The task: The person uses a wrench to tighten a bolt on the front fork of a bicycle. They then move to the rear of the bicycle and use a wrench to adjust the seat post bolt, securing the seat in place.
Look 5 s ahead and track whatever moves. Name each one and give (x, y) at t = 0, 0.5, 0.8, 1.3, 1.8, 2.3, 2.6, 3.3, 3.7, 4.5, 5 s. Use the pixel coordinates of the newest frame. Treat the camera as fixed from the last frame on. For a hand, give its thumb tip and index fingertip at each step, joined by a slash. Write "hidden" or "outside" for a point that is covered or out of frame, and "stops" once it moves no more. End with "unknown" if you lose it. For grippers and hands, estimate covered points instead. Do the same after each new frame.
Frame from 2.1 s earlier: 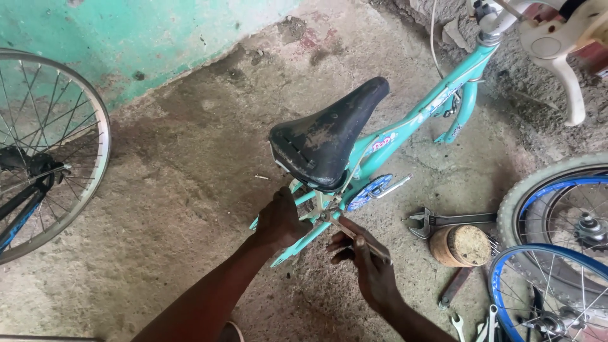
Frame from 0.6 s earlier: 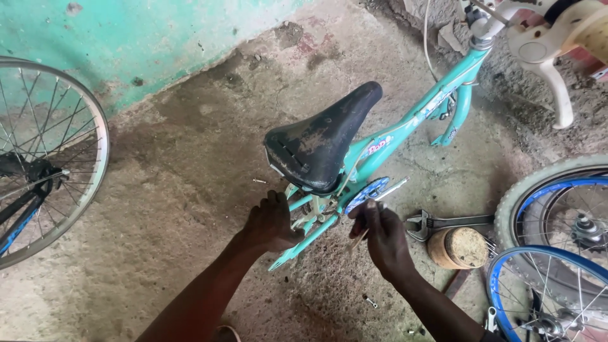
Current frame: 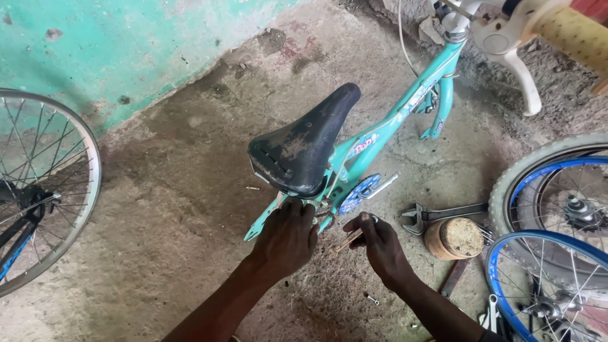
small silver combination wrench: (353, 236) (353, 239) (373, 228) (347, 232) (336, 206) (349, 199) (345, 224) (339, 224) (359, 156) (314, 287) (314, 287)
left hand: (313, 228)/(307, 217) (311, 225)/(308, 221) (306, 234)/(289, 211) (296, 232)/(277, 204) (293, 231)/(276, 203) (299, 234)/(274, 203) (294, 234)/(277, 203) (297, 234)/(277, 203) (300, 236)/(274, 205) (297, 236)/(276, 203) (312, 226)/(305, 219)
right hand: (366, 215)/(347, 233) (363, 219)/(345, 240) (384, 218)/(363, 226) (366, 235)/(349, 232) (351, 195)/(346, 198) (375, 170)/(367, 180) (368, 221)/(368, 222) (361, 221)/(363, 223) (382, 134)/(367, 151) (319, 228)/(314, 224) (322, 220)/(316, 219)

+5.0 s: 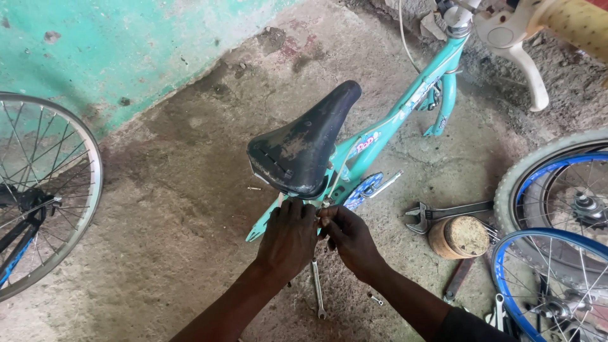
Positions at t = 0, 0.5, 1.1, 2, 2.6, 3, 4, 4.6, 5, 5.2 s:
left hand: (314, 227)/(308, 219) (314, 214)/(308, 220) (315, 227)/(313, 215) (317, 218)/(307, 231) (311, 231)/(279, 192) (297, 227)/(279, 195) (310, 220)/(302, 220) (295, 241)/(273, 196) (272, 224)/(264, 193) (265, 217)/(262, 191)
right hand: (324, 220)/(318, 219) (321, 215)/(320, 221) (322, 215)/(319, 220) (322, 215)/(318, 220) (319, 217)/(318, 221) (319, 215)/(321, 222) (319, 215)/(320, 220) (320, 212)/(313, 222) (326, 210)/(322, 226) (342, 187)/(334, 198)

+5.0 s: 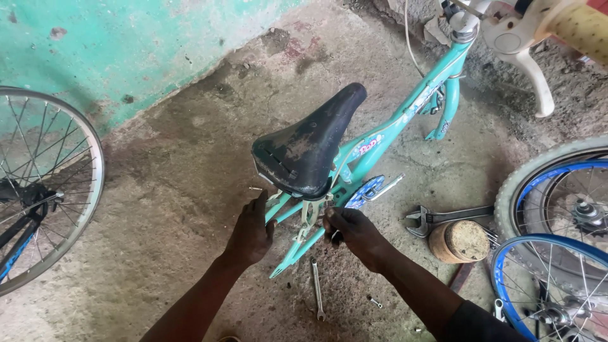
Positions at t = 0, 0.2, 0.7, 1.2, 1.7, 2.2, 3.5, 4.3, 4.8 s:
turquoise child's bicycle frame: (368, 149) (366, 147) (369, 146) (369, 145) (368, 147) (370, 149) (389, 136) (401, 151) (455, 145)
white brake cable: (344, 164) (344, 164) (346, 161) (354, 155) (357, 155) (358, 151) (358, 151) outside outside
left hand: (274, 223)/(266, 193) (268, 216)/(265, 191) (314, 228)/(286, 182) (311, 227)/(286, 182) (309, 228)/(286, 182) (315, 231)/(286, 183) (360, 116)/(335, 83) (456, 30)/(470, 41) (543, 29)/(553, 30)
right hand: (329, 211)/(325, 226) (345, 188)/(337, 199) (335, 177)/(336, 185) (347, 164)/(342, 170) (354, 164)/(347, 167) (377, 184)/(366, 197) outside/(549, 18) (591, 167)/(568, 140) (588, 200)/outside

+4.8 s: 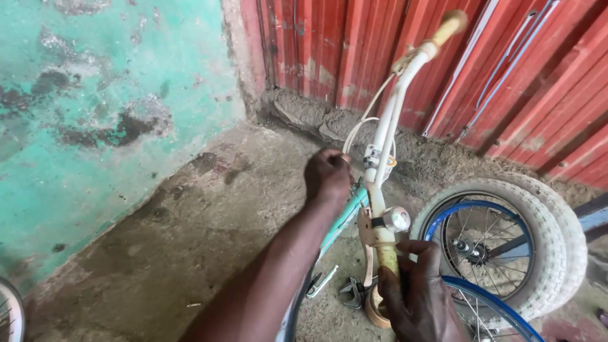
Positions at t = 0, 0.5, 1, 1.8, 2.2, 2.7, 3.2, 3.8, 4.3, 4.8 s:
turquoise child's bicycle frame: (330, 237) (306, 261) (291, 252) (291, 248) (290, 244) (289, 250) stops
white brake cable: (348, 145) (328, 140) (267, 269) (267, 269) (264, 260) (281, 269) (281, 267) (279, 267) (282, 288) (274, 282)
left hand: (347, 163)/(354, 162) (319, 158)/(325, 165) (278, 233)/(266, 224) (249, 229)/(245, 218) (240, 257)/(229, 234) (273, 336)/(278, 341) (280, 301)/(290, 308) (288, 325)/(294, 333) (286, 336)/outside (282, 339)/outside
right hand: (386, 270)/(402, 249) (377, 256)/(382, 239) (323, 221)/(331, 202) (293, 267)/(288, 273) (270, 256)/(259, 271) (280, 268)/(276, 278) (282, 270)/(281, 286) (283, 264)/(279, 276) (315, 330)/outside outside

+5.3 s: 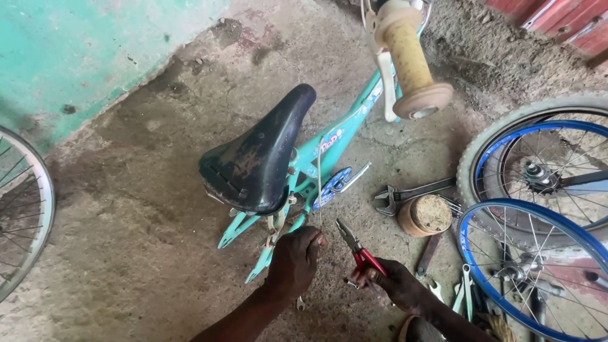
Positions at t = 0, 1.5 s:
red-handled needle-nose pliers: (358, 250) (325, 230)
right hand: (367, 272)/(357, 277) (343, 239)/(324, 217)

